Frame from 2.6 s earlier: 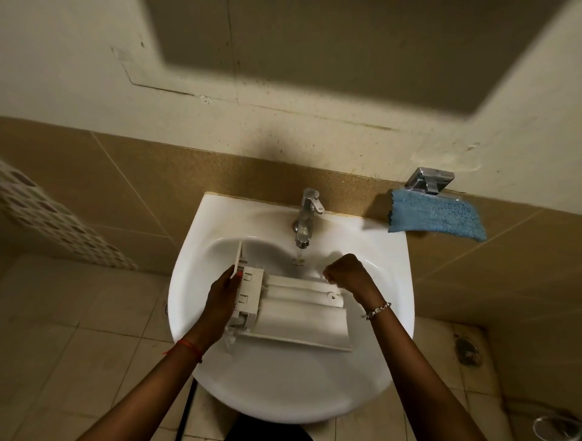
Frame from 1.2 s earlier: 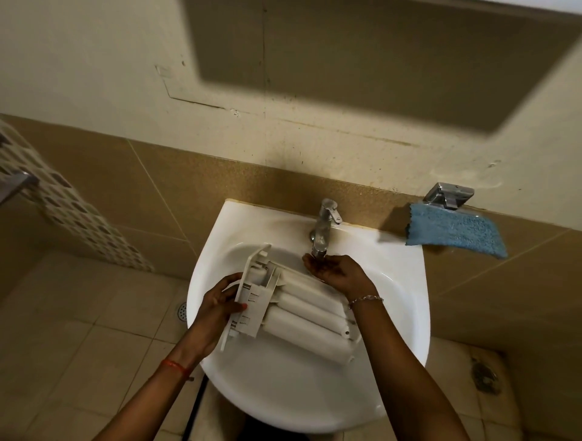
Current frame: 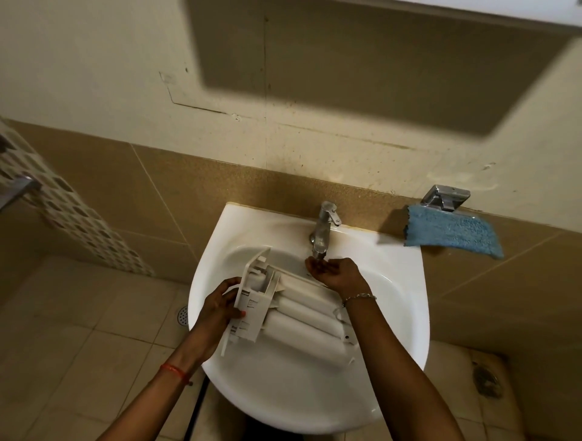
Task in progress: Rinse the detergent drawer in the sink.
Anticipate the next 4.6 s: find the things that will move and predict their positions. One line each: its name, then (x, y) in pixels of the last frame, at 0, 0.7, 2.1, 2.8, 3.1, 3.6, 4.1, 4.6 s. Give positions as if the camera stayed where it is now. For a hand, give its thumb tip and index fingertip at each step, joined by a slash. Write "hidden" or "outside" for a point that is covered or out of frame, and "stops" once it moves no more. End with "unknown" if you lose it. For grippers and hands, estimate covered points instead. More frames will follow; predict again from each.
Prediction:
white Whirlpool detergent drawer: (291, 311) (296, 309) (277, 280) (288, 314) (294, 316) (307, 309) (297, 313) (296, 318)
left hand: (246, 317)/(249, 282) (244, 313)/(249, 279) (234, 251)/(246, 248) (252, 267)/(267, 262) (257, 268)/(272, 263) (265, 262)/(273, 257) (252, 269)/(266, 263) (254, 273)/(266, 266)
right hand: (329, 269)/(317, 260) (363, 277)/(356, 290) (337, 259)/(326, 273) (306, 254)/(307, 257) (338, 268)/(340, 260) (306, 239)/(290, 258) (347, 273)/(336, 272) (322, 261)/(315, 261)

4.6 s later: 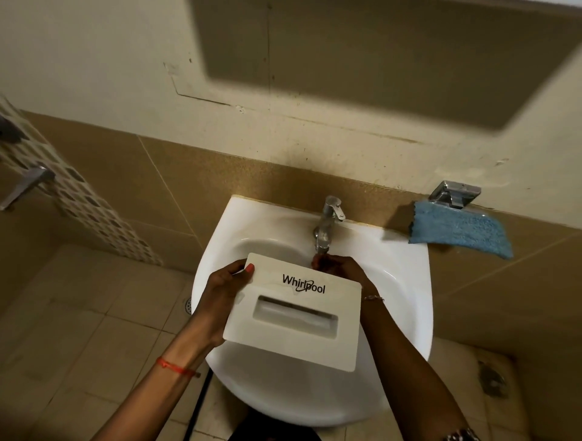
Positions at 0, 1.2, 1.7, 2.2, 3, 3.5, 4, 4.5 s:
white Whirlpool detergent drawer: (295, 313) (294, 300) (293, 298) (316, 285) (311, 279) (308, 276) (292, 287) (291, 292)
left hand: (254, 267)/(267, 260) (249, 259)/(262, 255) (248, 257)/(260, 253) (260, 249)/(267, 254) (268, 242)/(277, 243) (262, 234)/(269, 238) (250, 246)/(259, 250) (247, 250)/(259, 253)
right hand: (324, 256)/(317, 256) (339, 259)/(328, 262) (333, 263)/(339, 259) (261, 265)/(249, 259) (353, 273)/(346, 272) (352, 253)/(359, 271) unknown

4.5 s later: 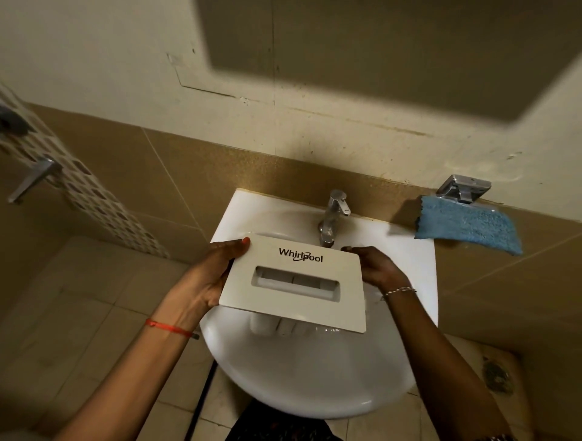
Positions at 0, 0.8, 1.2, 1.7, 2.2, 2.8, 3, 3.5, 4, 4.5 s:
white Whirlpool detergent drawer: (295, 286) (305, 289) (301, 291) (300, 296) (305, 295) (316, 280) (316, 277) (315, 271) (316, 269) (310, 282)
left hand: (251, 243)/(263, 247) (264, 243)/(274, 245) (257, 248)/(271, 248) (257, 253)/(269, 252) (261, 250)/(274, 251) (281, 232)/(283, 233) (279, 227)/(280, 228) (275, 225)/(278, 226) (280, 240)/(290, 229) (276, 255)/(284, 233)
right hand: (331, 258)/(339, 256) (308, 229)/(304, 243) (338, 209)/(344, 226) (342, 206)/(343, 219) (342, 221)/(337, 240) (368, 268)/(366, 276) (369, 260)/(364, 264) (365, 253)/(362, 259) (359, 286)/(355, 275) (354, 307)/(355, 289)

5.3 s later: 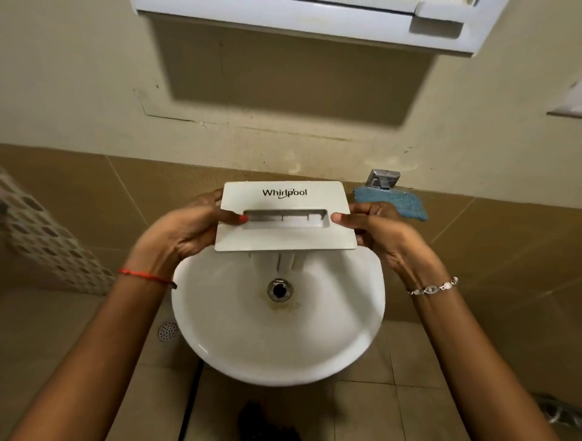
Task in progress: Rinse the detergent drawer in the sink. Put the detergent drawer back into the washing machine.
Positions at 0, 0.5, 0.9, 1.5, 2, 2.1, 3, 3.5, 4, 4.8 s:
white Whirlpool detergent drawer: (286, 219) (286, 228) (278, 231) (288, 245) (289, 253) (289, 249) (246, 273) outside hidden hidden
left hand: (246, 225)/(257, 197) (259, 225)/(250, 208) (244, 235)/(242, 219) (262, 234)/(250, 226) (263, 243)/(246, 233) (268, 244)/(250, 235) (198, 289)/(193, 264) outside unknown
right hand: (331, 223)/(330, 219) (325, 226)/(332, 226) (312, 231)/(315, 222) (320, 234)/(323, 226) (320, 241)/(331, 236) (320, 241)/(327, 237) (292, 256)/(286, 254) outside unknown

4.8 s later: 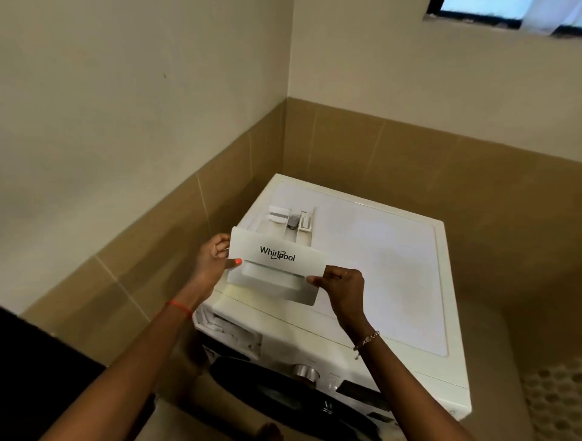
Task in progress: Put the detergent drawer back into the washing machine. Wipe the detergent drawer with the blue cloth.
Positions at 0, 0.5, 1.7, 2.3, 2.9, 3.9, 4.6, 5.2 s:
white Whirlpool detergent drawer: (282, 255) (273, 249) (265, 248) stops
left hand: (241, 264)/(237, 241) (233, 260)/(229, 239) (250, 234)/(249, 217) (369, 327)/(379, 294) unknown
right hand: (306, 281)/(323, 292) (295, 275)/(300, 276) (280, 249)/(294, 231) (383, 344)/(417, 319) unknown

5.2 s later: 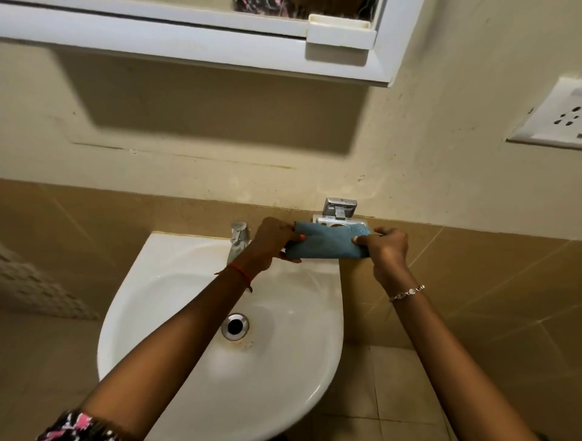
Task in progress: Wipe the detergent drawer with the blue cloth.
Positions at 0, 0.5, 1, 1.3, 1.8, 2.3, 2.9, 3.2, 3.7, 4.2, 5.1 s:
blue cloth: (329, 241) (166, 308) outside hidden hidden hidden hidden hidden hidden hidden hidden
left hand: (302, 238)/(302, 234) (124, 322)/(142, 305) unknown
right hand: (354, 237)/(368, 230) (200, 294)/(190, 282) outside unknown

